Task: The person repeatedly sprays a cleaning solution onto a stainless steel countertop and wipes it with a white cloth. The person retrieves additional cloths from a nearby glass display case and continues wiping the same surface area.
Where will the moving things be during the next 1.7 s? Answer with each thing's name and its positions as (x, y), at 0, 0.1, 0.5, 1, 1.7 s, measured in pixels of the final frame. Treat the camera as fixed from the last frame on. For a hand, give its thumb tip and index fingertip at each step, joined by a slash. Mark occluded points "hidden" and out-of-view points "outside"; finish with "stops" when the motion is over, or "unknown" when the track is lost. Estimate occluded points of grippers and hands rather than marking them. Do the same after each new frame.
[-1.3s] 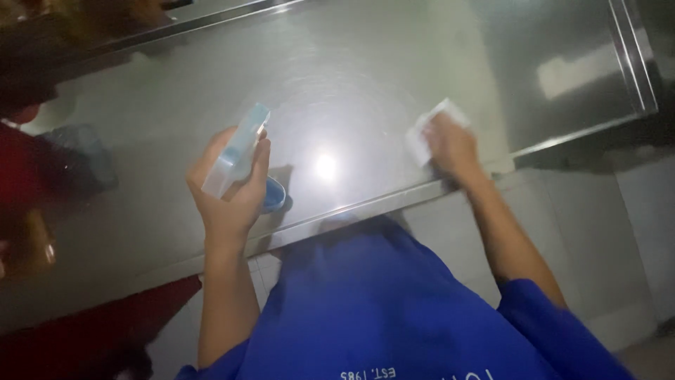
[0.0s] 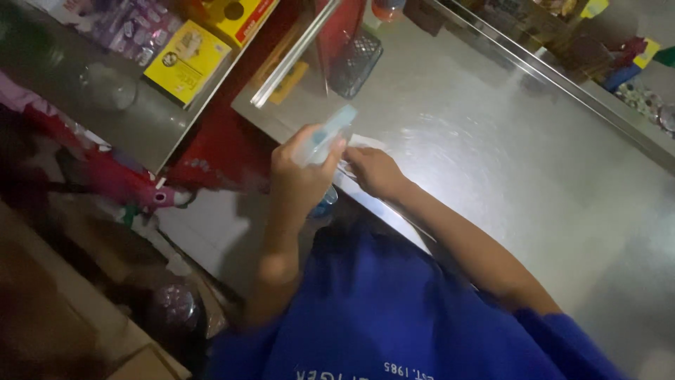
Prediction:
spray bottle with blue liquid: (323, 148) (333, 140) (371, 128) (371, 111) (354, 67)
white cloth: (359, 150) (366, 154) (521, 170) (528, 127) (598, 105)
left hand: (348, 143)/(333, 130) (358, 142)/(342, 126) (397, 133)/(377, 121) (399, 115)/(385, 100) (374, 48)/(370, 36)
right hand: (349, 164)/(344, 157) (362, 172)/(363, 163) (515, 174)/(522, 171) (527, 128)/(533, 126) (591, 106)/(601, 100)

